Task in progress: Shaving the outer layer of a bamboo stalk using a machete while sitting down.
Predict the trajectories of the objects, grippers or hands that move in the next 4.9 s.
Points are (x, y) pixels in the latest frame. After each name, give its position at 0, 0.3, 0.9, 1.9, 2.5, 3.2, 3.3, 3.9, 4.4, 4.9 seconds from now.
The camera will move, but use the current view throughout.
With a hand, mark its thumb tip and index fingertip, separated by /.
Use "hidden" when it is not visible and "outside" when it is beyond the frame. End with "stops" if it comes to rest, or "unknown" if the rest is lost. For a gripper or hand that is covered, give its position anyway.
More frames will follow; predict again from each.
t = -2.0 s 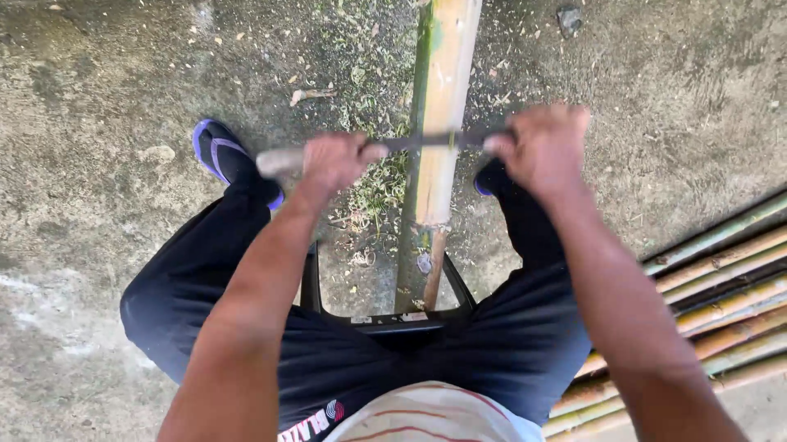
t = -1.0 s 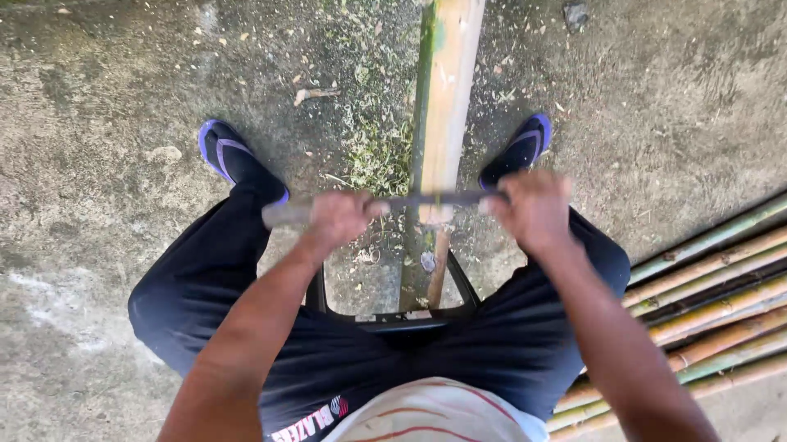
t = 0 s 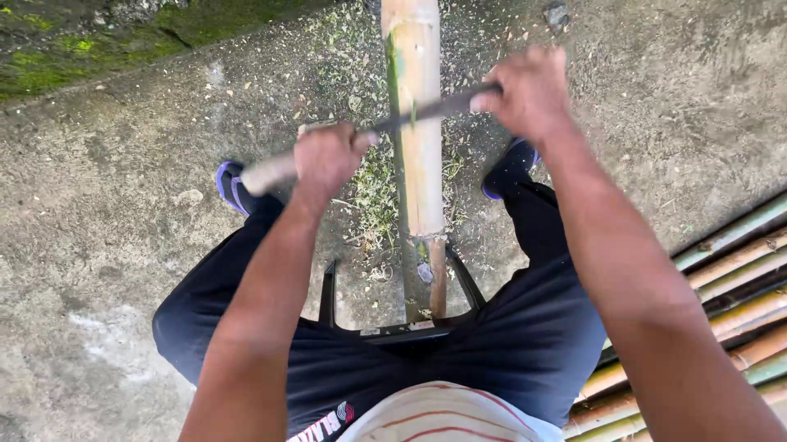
machete with wooden handle: (406, 119) (404, 210) (408, 103) (410, 226) (426, 194) (436, 225) (428, 198) (431, 187) (290, 115) (260, 165)
partly shaved bamboo stalk: (418, 133) (418, 133) (418, 133) (418, 133) (418, 133) (418, 133) (418, 133) (418, 133) (442, 63) (447, 77)
left hand: (377, 134)/(348, 150) (385, 217)/(359, 234) (381, 119)/(350, 137) (385, 228)/(363, 232) (412, 217)/(389, 227) (421, 238)/(395, 230) (421, 224)/(389, 226) (417, 212)/(395, 210) (320, 156)/(328, 177) (290, 196)/(304, 222)
right hand: (472, 106)/(490, 95) (474, 203)/(493, 185) (482, 92)/(496, 77) (474, 211)/(486, 203) (488, 198)/(504, 165) (561, 178)/(560, 175) (563, 179)/(560, 174) (567, 181)/(569, 173) (431, 204)/(472, 182) (422, 212)/(454, 199)

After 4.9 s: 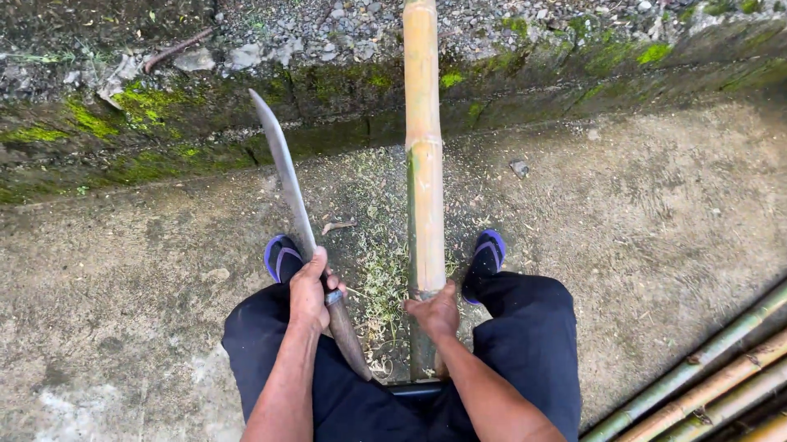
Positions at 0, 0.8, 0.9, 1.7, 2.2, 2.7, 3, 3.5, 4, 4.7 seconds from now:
machete with wooden handle: (304, 227) (338, 221) (359, 219) (401, 138) (404, 146) (396, 190) (393, 234) (387, 294) (407, 163) (399, 247)
partly shaved bamboo stalk: (424, 196) (417, 202) (406, 214) stops
left hand: (319, 249)/(325, 270) (341, 252)/(346, 269) (354, 242)/(349, 261) (381, 151)/(365, 164) (384, 162)/(370, 174) (376, 205)/(361, 215) (375, 247)/(359, 258) (371, 302)/(355, 309) (385, 176)/(364, 192) (379, 254)/(358, 270)
right hand: (409, 285)/(434, 281) (413, 298)/(454, 270) (435, 248)/(450, 230) (446, 123)/(454, 114) (447, 140)/(455, 124) (440, 186)/(444, 172) (435, 229)/(439, 216) (432, 291)/(443, 274) (452, 161)/(467, 153) (442, 245)/(451, 235)

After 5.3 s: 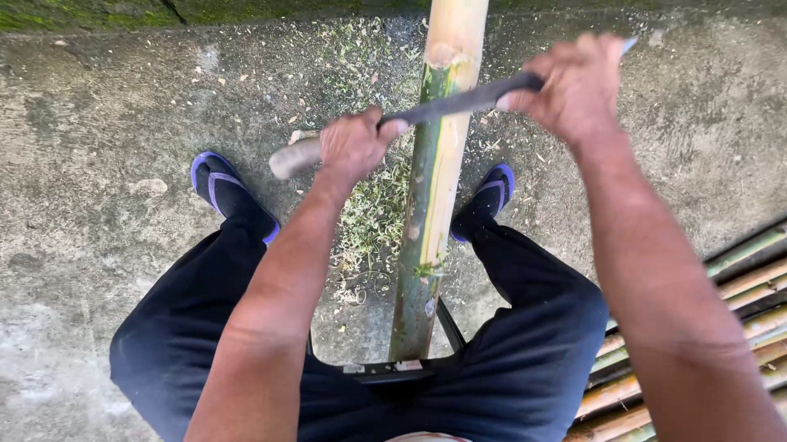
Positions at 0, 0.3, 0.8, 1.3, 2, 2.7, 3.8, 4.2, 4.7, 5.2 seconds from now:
machete with wooden handle: (443, 107) (454, 53) (457, 60) (453, 67) (443, 127) (407, 258) (426, 189) (433, 115) (428, 115) (417, 194)
left hand: (405, 121)/(374, 137) (412, 79)/(385, 89) (413, 83)/(389, 94) (413, 83)/(391, 93) (403, 144)/(374, 150) (382, 260)/(359, 252) (393, 198)/(362, 209) (404, 127)/(372, 142) (409, 110)/(377, 126) (396, 199)/(361, 217)
right hand: (505, 111)/(524, 85) (515, 53)/(530, 25) (513, 61)/(536, 46) (511, 71)/(529, 51) (502, 134)/(513, 109) (459, 272)/(476, 249) (482, 195)/(501, 166) (500, 113)/(515, 86) (504, 110)/(513, 86) (482, 203)/(501, 174)

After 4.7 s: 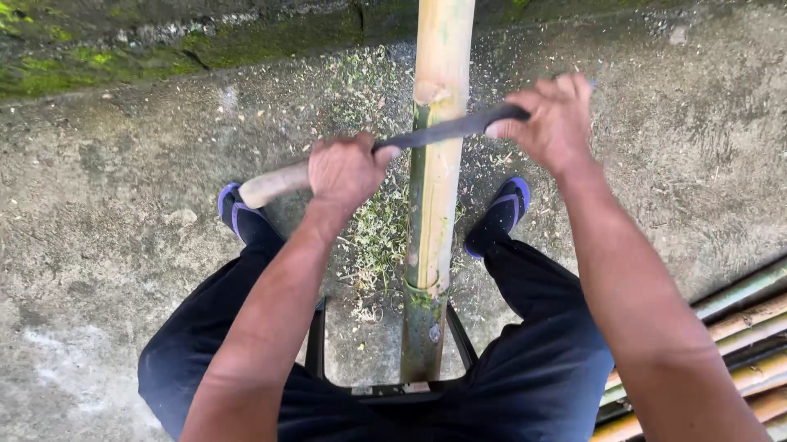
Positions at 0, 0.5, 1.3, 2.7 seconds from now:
machete with wooden handle: (421, 138) (413, 215) (437, 152) (431, 151)
left hand: (400, 135)/(371, 151) (391, 222)/(359, 238) (397, 165)/(370, 178) (398, 161)/(371, 172)
right hand: (497, 129)/(506, 104) (478, 222)/(497, 192) (493, 151)/(517, 131) (498, 155)/(520, 135)

